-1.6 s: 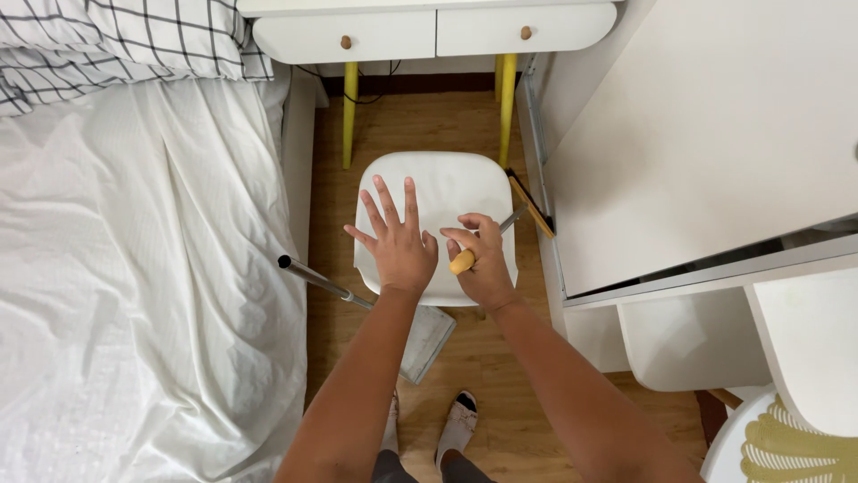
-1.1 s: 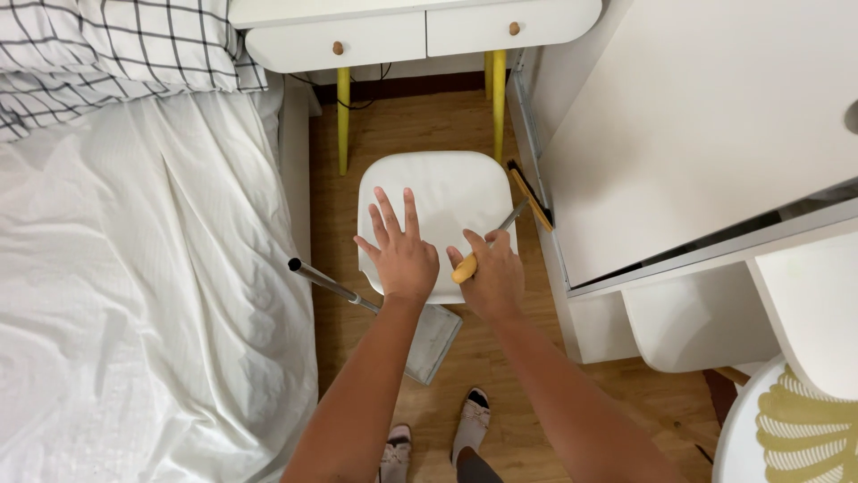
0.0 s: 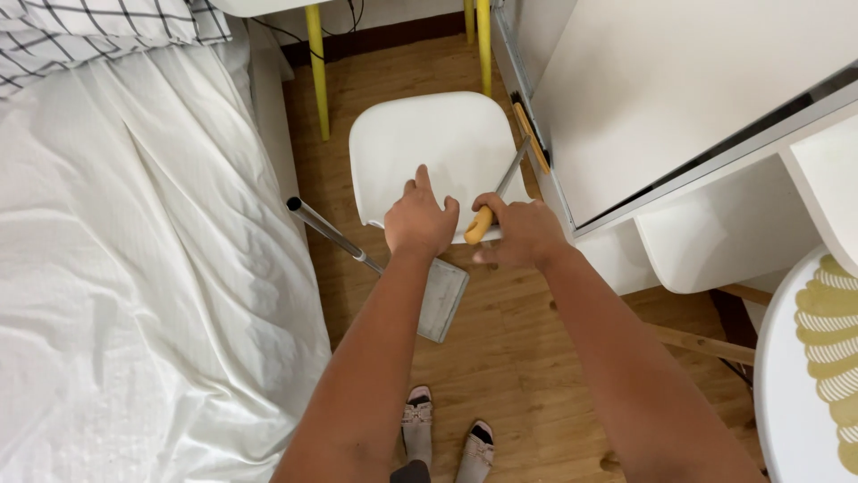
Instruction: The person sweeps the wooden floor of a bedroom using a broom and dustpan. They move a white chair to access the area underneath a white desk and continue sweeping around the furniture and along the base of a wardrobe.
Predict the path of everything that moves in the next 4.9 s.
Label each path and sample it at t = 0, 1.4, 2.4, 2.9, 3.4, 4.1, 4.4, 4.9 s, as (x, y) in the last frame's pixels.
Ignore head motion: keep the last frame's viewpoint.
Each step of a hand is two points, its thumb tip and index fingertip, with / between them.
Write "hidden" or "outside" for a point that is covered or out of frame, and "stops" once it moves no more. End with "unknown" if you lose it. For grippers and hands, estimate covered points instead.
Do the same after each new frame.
white plastic chair with wooden legs: (434, 164) (447, 190) (441, 221) (448, 225) stops
broom with yellow grip: (509, 174) (515, 207) (508, 230) (494, 215) (481, 195) (408, 117) (432, 84) (435, 66)
gray long-handled dustpan: (375, 267) (394, 276) (375, 314) (342, 328) (345, 287) (349, 266) (337, 227) (337, 227)
left hand: (448, 200)/(417, 168) (368, 251)/(359, 224) (318, 291)/(314, 285) (286, 294)/(281, 290) (300, 244)/(293, 232) (322, 200)/(316, 175) (346, 168)/(345, 118) (389, 114)/(383, 33)
right hand: (478, 260)/(481, 212) (510, 270)/(482, 249) (455, 249)/(484, 252) (461, 221)/(477, 231) (448, 205)/(459, 211) (423, 205)/(424, 198) (440, 158)/(442, 153) (442, 125)/(442, 117)

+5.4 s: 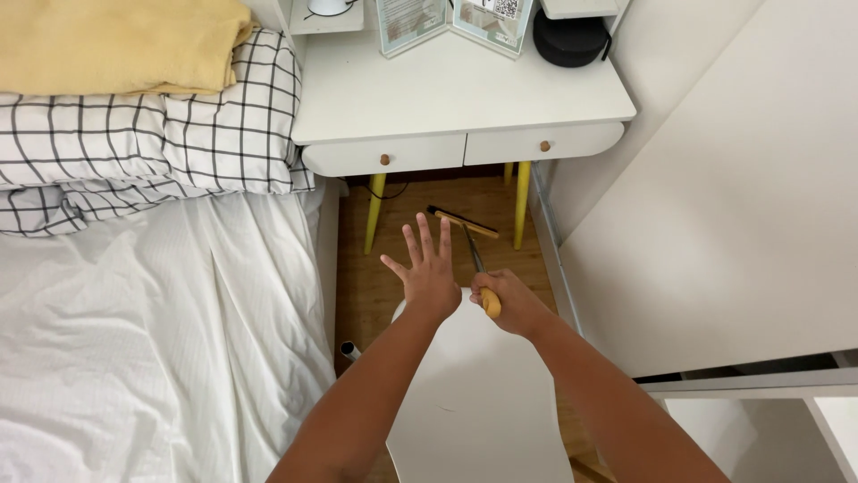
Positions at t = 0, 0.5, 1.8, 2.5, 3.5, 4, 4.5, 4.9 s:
broom with yellow grip: (476, 258) (489, 247) (493, 251) (497, 272) (501, 234) (510, 223) (502, 220) (519, 272)
left hand: (436, 283)/(442, 218) (469, 277)/(452, 212) (479, 275)/(476, 219) (462, 272)/(467, 213) (468, 271)/(476, 222) (477, 262)/(485, 211) (477, 261)/(478, 213) (470, 275)/(471, 227)
right hand: (470, 298)/(478, 296) (485, 284)/(488, 280) (493, 277)/(486, 272) (499, 274)/(500, 275) (532, 296)/(537, 279) (531, 273)/(534, 266) (519, 261)/(521, 254) (557, 322)/(557, 316)

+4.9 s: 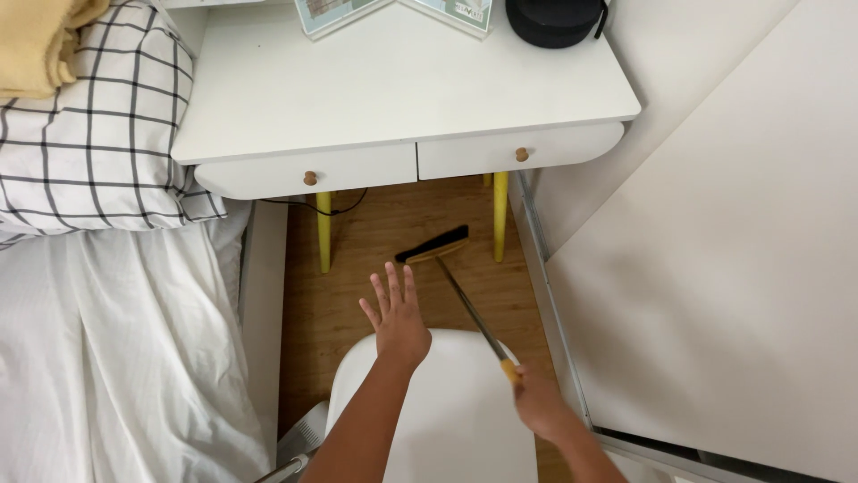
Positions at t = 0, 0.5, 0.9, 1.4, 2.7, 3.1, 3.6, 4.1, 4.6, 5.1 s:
broom with yellow grip: (473, 314) (463, 227) (469, 276) (482, 237) (384, 260) (439, 311) (433, 250) (448, 310) (414, 244) (398, 265)
left hand: (400, 332)/(404, 268) (401, 327)/(405, 259) (411, 325)/(415, 261) (414, 317)/(432, 252) (331, 349)/(320, 284) (349, 342)/(342, 280) (349, 342)/(347, 279) (354, 340)/(350, 280) (342, 347)/(345, 287) (346, 340)/(348, 285)
right hand: (518, 381)/(519, 370) (487, 283)/(495, 277) (492, 338)/(496, 330) (493, 285)/(496, 280) (412, 300)/(416, 297) (501, 354)/(498, 353) (470, 300)/(476, 292) (502, 348)/(504, 344) (448, 293)/(449, 293) (424, 310)/(429, 307)

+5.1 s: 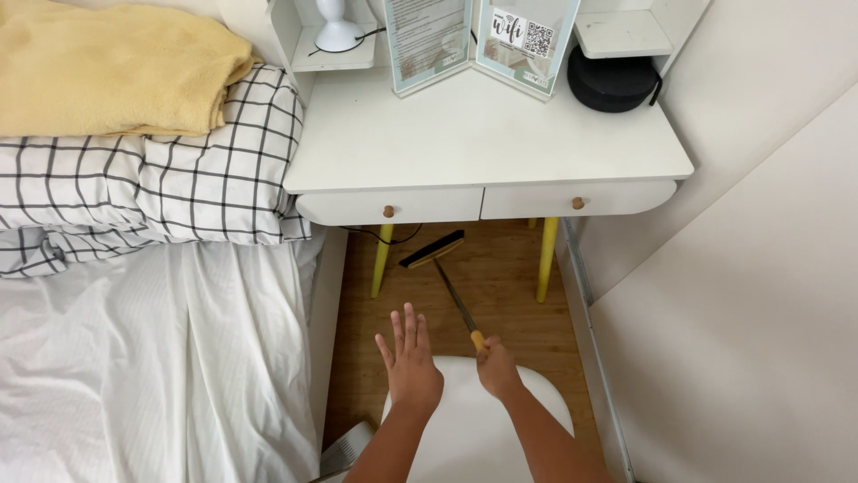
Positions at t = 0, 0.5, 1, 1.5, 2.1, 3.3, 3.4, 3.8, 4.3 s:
broom with yellow grip: (457, 301) (473, 332) (433, 277) (476, 326) (559, 321) (579, 382) (586, 379) (593, 395) (594, 367)
left hand: (413, 370)/(417, 316) (423, 374)/(428, 325) (412, 375)/(411, 322) (428, 371)/(428, 321) (491, 389)/(498, 333) (484, 412)/(509, 353) (494, 409)/(518, 349) (532, 394)/(542, 336) (561, 397)/(562, 339)
right hand: (480, 348)/(484, 345) (542, 366)/(537, 365) (460, 327)/(464, 322) (538, 382)/(536, 372) (635, 360)/(627, 365) (698, 454)/(671, 443) (675, 439)/(660, 435) (631, 445)/(639, 436) (641, 439)/(638, 416)

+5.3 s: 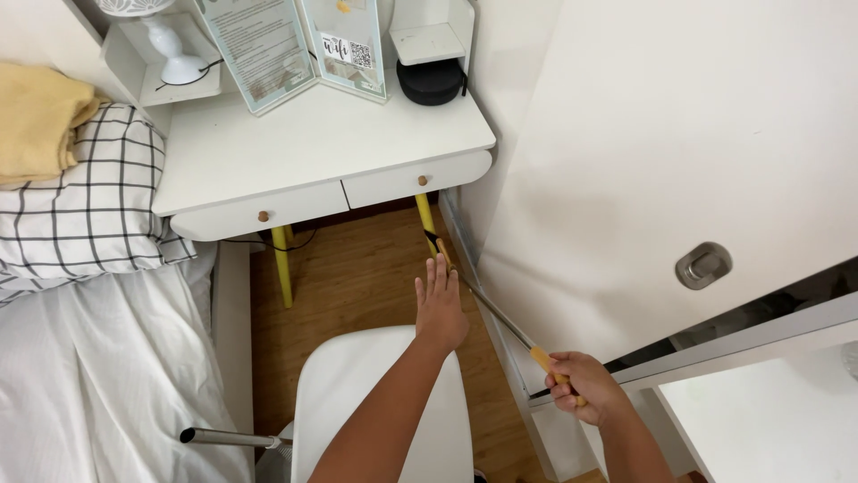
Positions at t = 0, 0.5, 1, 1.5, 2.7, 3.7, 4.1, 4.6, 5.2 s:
broom with yellow grip: (495, 310) (508, 286) (470, 251) (465, 255) (465, 243) (485, 405) (495, 376) (513, 432) (474, 398)
left hand: (448, 313)/(451, 270) (456, 305)/(456, 265) (437, 309)/(441, 270) (437, 300)/(437, 264) (437, 305)/(447, 263) (402, 410)/(429, 347) (403, 480)/(418, 405) outside/(412, 456) outside/(425, 460)
right hand: (555, 364)/(549, 359) (555, 337)/(550, 333) (504, 296)/(503, 288) (495, 292)/(491, 291) (488, 285)/(486, 277) (504, 426)/(500, 437) (536, 419)/(540, 425) (559, 453)/(553, 463) outside/(517, 443)

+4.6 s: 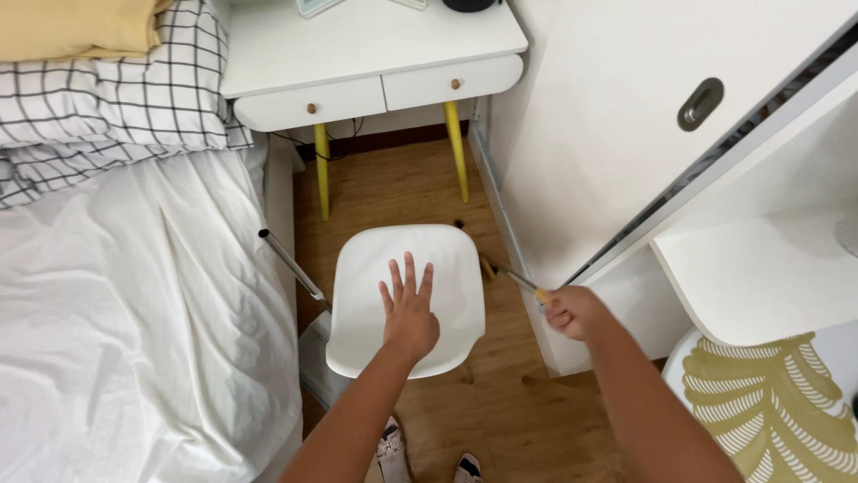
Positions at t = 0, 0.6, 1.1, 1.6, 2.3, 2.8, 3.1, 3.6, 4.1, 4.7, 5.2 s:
white plastic chair with wooden legs: (408, 303) (408, 303) (408, 303) (408, 303) (395, 269) (386, 221) (381, 185) (370, 138) (363, 119) (365, 114) (369, 134)
broom with yellow grip: (513, 276) (481, 227) (429, 236) (406, 247) (390, 235) (400, 186) (393, 148) (383, 111) (377, 93) (405, 94) (428, 105)
left hand: (423, 316)/(426, 264) (455, 329)/(437, 280) (458, 378)/(449, 307) (440, 381)/(407, 310) (428, 328)/(420, 307) (432, 277)/(416, 266) (427, 239)/(412, 230) (413, 193)/(400, 186) (405, 164)/(396, 158) (406, 150)/(401, 152) (427, 180)/(408, 136)
right hand: (552, 293)/(546, 300) (519, 289)/(515, 267) (455, 315)/(450, 306) (438, 317)/(434, 313) (434, 287)/(427, 285) (434, 232)/(429, 230) (428, 196)/(424, 195) (414, 149)/(410, 149) (408, 119)/(404, 121) (449, 122)/(446, 122) (486, 149)/(476, 149)

